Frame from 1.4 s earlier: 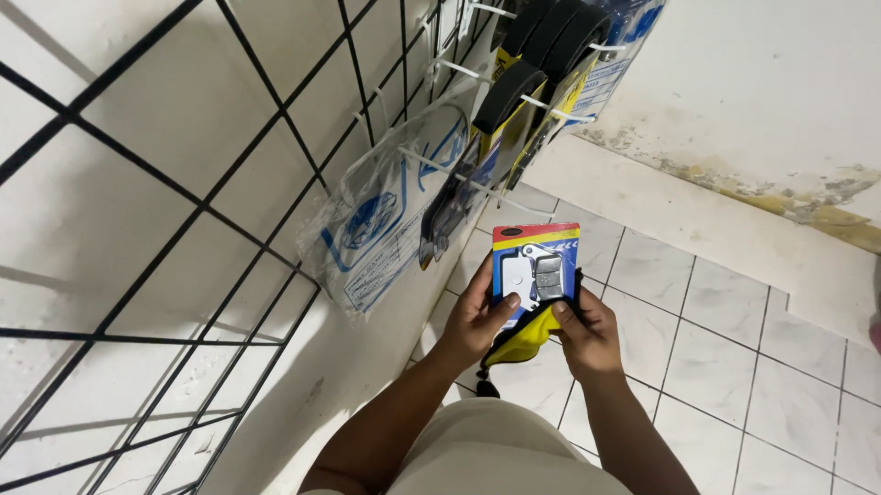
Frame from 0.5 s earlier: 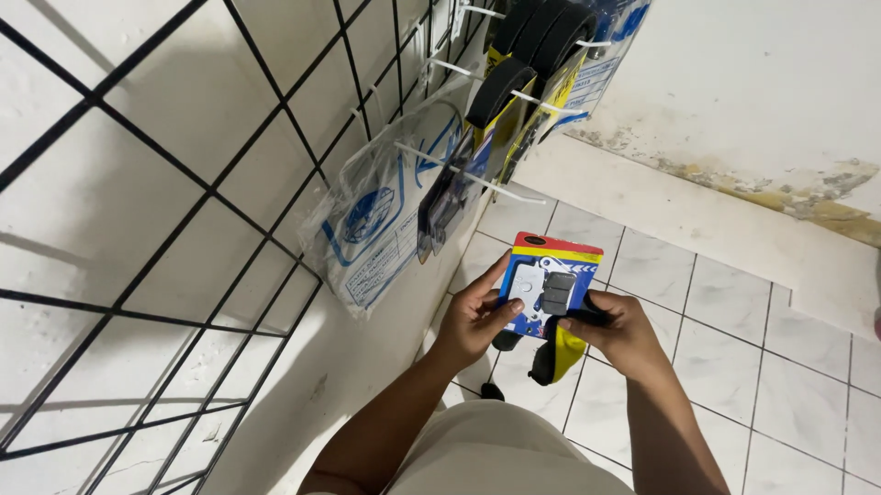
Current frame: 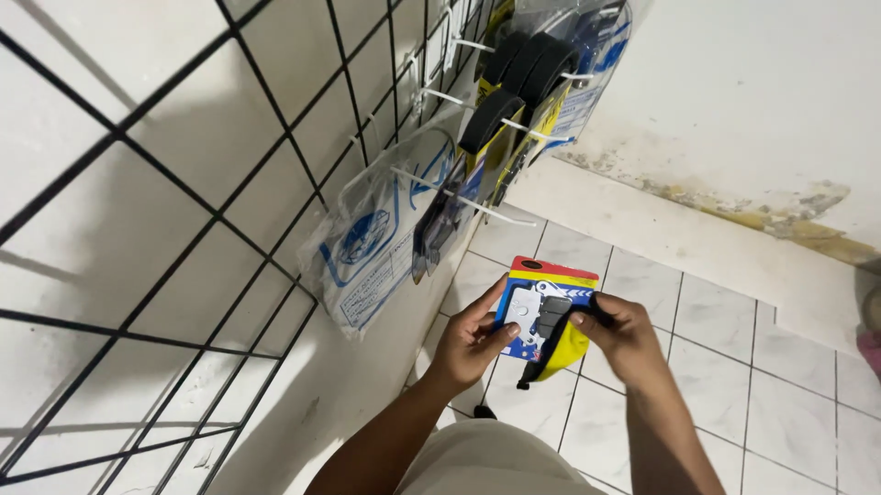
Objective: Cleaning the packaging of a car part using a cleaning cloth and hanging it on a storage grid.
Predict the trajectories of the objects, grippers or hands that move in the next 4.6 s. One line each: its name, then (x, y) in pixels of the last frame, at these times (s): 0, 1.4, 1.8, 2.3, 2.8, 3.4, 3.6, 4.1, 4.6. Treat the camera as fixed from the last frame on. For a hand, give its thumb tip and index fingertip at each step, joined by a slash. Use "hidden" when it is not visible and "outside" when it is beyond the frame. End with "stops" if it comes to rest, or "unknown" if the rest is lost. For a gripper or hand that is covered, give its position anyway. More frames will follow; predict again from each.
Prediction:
blue brake pad package: (545, 308) (545, 313) (540, 309) (536, 310) (527, 299) (521, 283) (516, 280) (519, 273) (529, 278)
yellow and black cleaning cloth: (563, 345) (574, 337) (544, 358) (552, 355) (548, 343) (536, 331) (532, 327) (538, 316) (550, 318)
left hand: (518, 329)/(509, 269) (520, 330)/(507, 273) (513, 329)/(499, 271) (508, 326)/(499, 270) (500, 316)/(489, 266) (492, 301)/(481, 250) (492, 296)/(480, 244) (493, 293)/(483, 246) (501, 296)/(491, 248)
right hand: (571, 320)/(569, 312) (571, 304)/(576, 299) (563, 313)/(563, 316) (554, 319)/(561, 327) (545, 315)/(551, 315) (537, 295)/(539, 299) (538, 289)/(542, 299) (540, 282)/(542, 290) (549, 285)/(552, 292)

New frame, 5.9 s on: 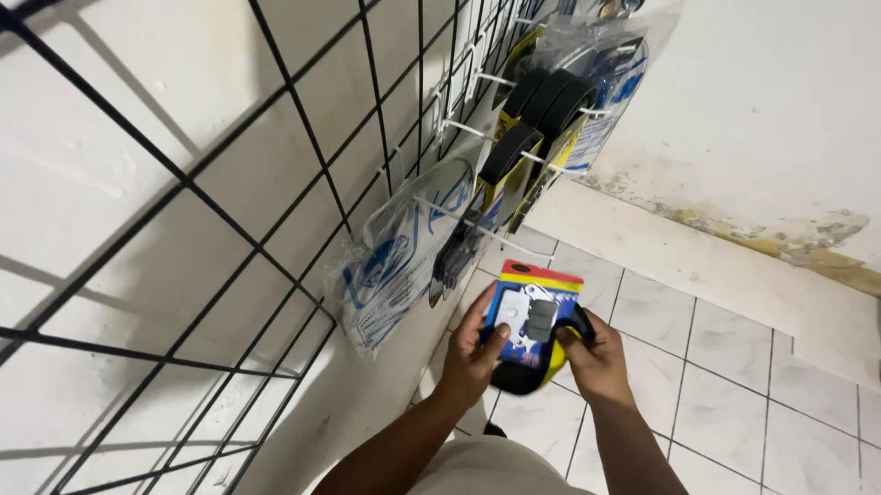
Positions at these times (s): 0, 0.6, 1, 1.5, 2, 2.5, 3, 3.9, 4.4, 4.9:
blue brake pad package: (531, 313) (541, 311) (538, 306) (549, 336) (536, 304) (534, 304) (541, 310) (537, 320) stops
yellow and black cleaning cloth: (545, 360) (554, 358) (551, 364) (578, 343) (557, 343) (552, 347) (577, 361) (564, 356) (573, 373) (576, 345)
left hand: (507, 333)/(496, 285) (514, 331)/(506, 283) (513, 328)/(502, 279) (523, 344)/(518, 293) (527, 331)/(499, 287) (522, 329)/(497, 285) (527, 331)/(505, 288) (521, 342)/(504, 299) (518, 343)/(504, 305) (528, 345)/(509, 303)
right hand: (560, 333)/(555, 320) (567, 328)/(562, 318) (560, 340)/(557, 329) (573, 318)/(576, 319) (564, 322)/(569, 320) (562, 321)/(564, 318) (565, 337)/(570, 327) (572, 331)/(576, 324) (576, 350)/(577, 339) (566, 322)/(568, 320)

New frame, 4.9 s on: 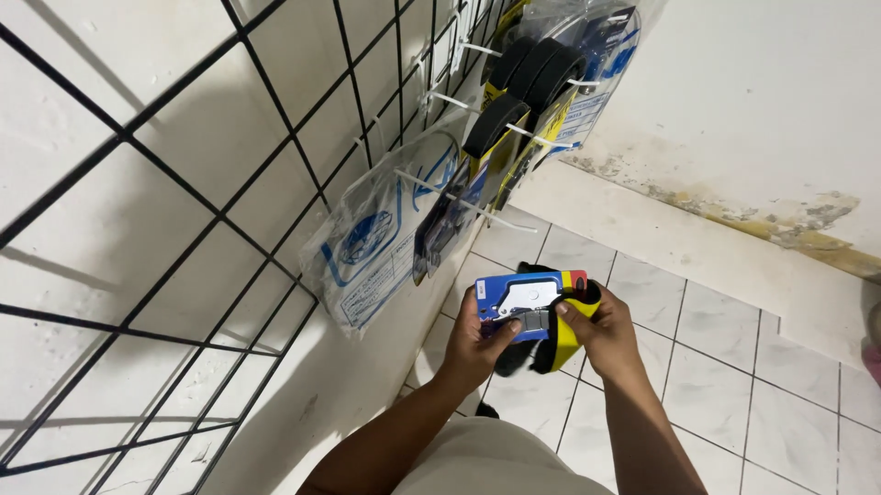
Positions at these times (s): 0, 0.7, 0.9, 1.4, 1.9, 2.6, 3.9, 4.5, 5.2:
blue brake pad package: (530, 304) (528, 304) (529, 304) (528, 306) (529, 315) (531, 319) (530, 332) (529, 337) (523, 322)
left hand: (517, 327)/(499, 286) (513, 323)/(497, 285) (514, 325)/(499, 286) (515, 329)/(498, 293) (511, 335)/(503, 296) (517, 339)/(512, 301) (518, 349)/(522, 312) (519, 350)/(524, 312) (506, 336)/(500, 294)
right hand: (555, 305)/(558, 303) (552, 307)/(555, 308) (565, 302)/(560, 309) (570, 298)/(561, 311) (567, 301)/(564, 302) (575, 301)/(571, 297) (571, 326)/(573, 337) (554, 324)/(564, 334) (561, 318)/(561, 318)

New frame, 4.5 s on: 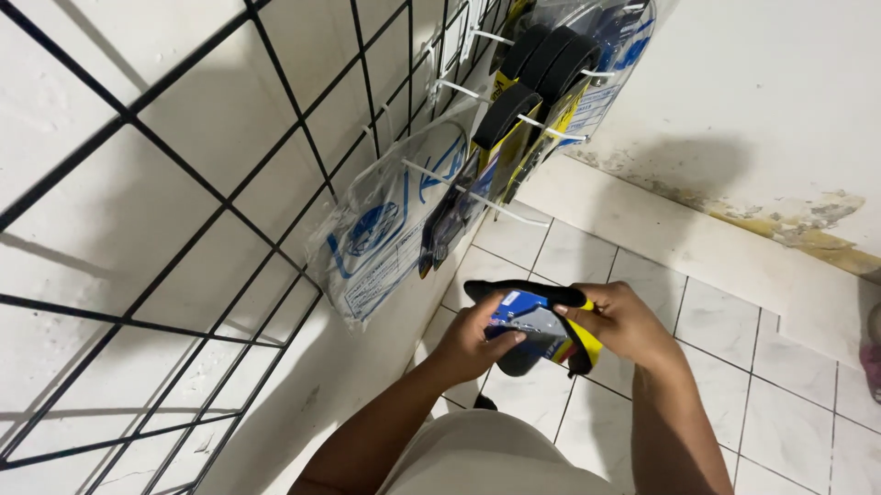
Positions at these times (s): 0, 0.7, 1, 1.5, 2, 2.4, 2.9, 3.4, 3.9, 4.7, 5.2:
blue brake pad package: (533, 326) (527, 311) (530, 310) (534, 306) (532, 306) (532, 313) (531, 315) (532, 318) (529, 317) (525, 299) (522, 296)
yellow and black cleaning cloth: (578, 325) (579, 311) (581, 305) (578, 281) (577, 306) (574, 311) (574, 314) (574, 316) (567, 318) stops
left hand: (522, 339)/(528, 301) (509, 325)/(504, 283) (513, 325)/(507, 284) (521, 324)/(511, 288) (521, 326)/(511, 290) (518, 329)/(511, 297) (516, 333)/(509, 298) (518, 334)/(511, 299) (514, 335)/(511, 299) (511, 319)/(502, 285) (506, 316)/(497, 282)
right hand: (559, 313)/(569, 324) (565, 308)/(565, 308) (564, 291)/(562, 298) (597, 272)/(580, 282) (577, 279)/(572, 292) (574, 293)/(574, 294) (572, 295)/(570, 297) (569, 294)/(567, 300) (567, 293)/(567, 302) (552, 302)/(553, 297) (550, 306)/(552, 298)

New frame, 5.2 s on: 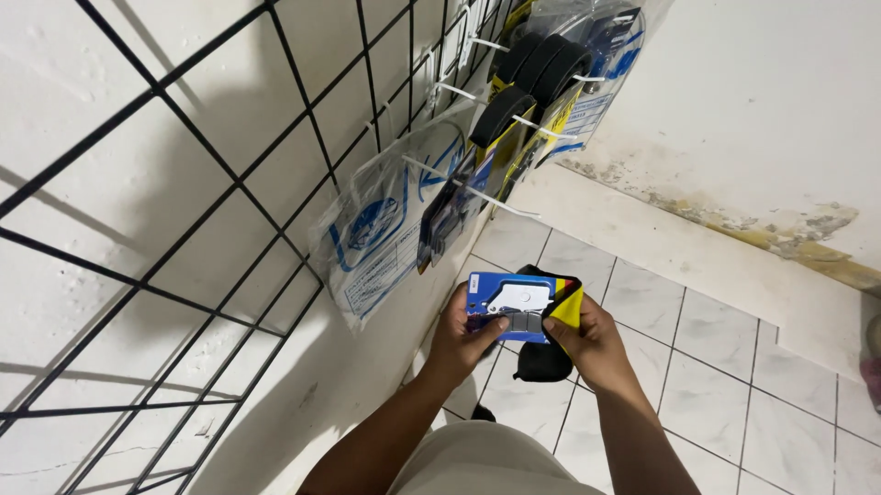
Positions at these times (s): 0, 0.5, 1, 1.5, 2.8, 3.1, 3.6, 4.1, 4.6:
right hand: (546, 317)/(547, 309) (548, 318)/(548, 309) (549, 306)/(547, 304) (553, 299)/(548, 302) (561, 300)/(561, 297) (561, 300)/(557, 302) (558, 297)/(558, 300) (578, 287)/(564, 299) (569, 291)/(561, 299)

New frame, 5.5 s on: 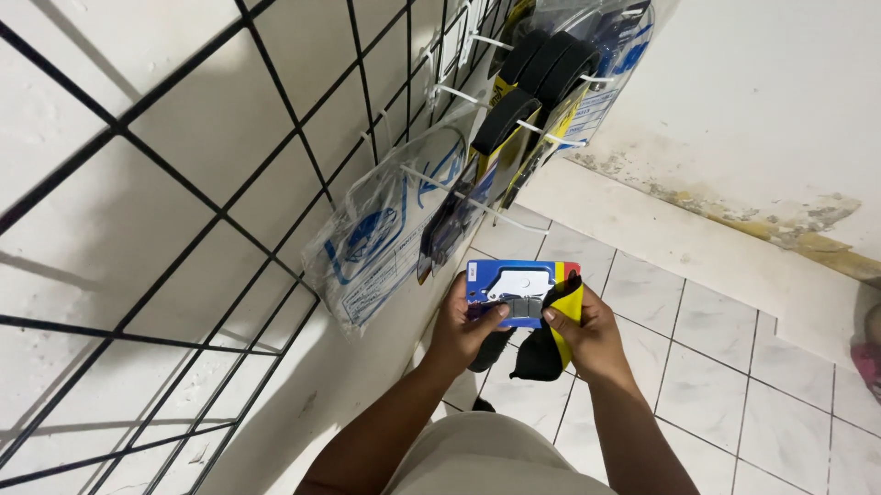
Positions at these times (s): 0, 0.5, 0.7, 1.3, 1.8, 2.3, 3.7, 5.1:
left hand: (503, 309)/(493, 282) (507, 314)/(496, 287) (507, 314)/(496, 288) (520, 320)/(510, 294) stops
right hand: (545, 306)/(550, 302) (560, 308)/(552, 285) (567, 311)/(554, 273) (548, 322)/(556, 298) (549, 317)/(548, 294) (557, 313)/(554, 294) (554, 316)/(551, 297) (551, 315)/(546, 298)

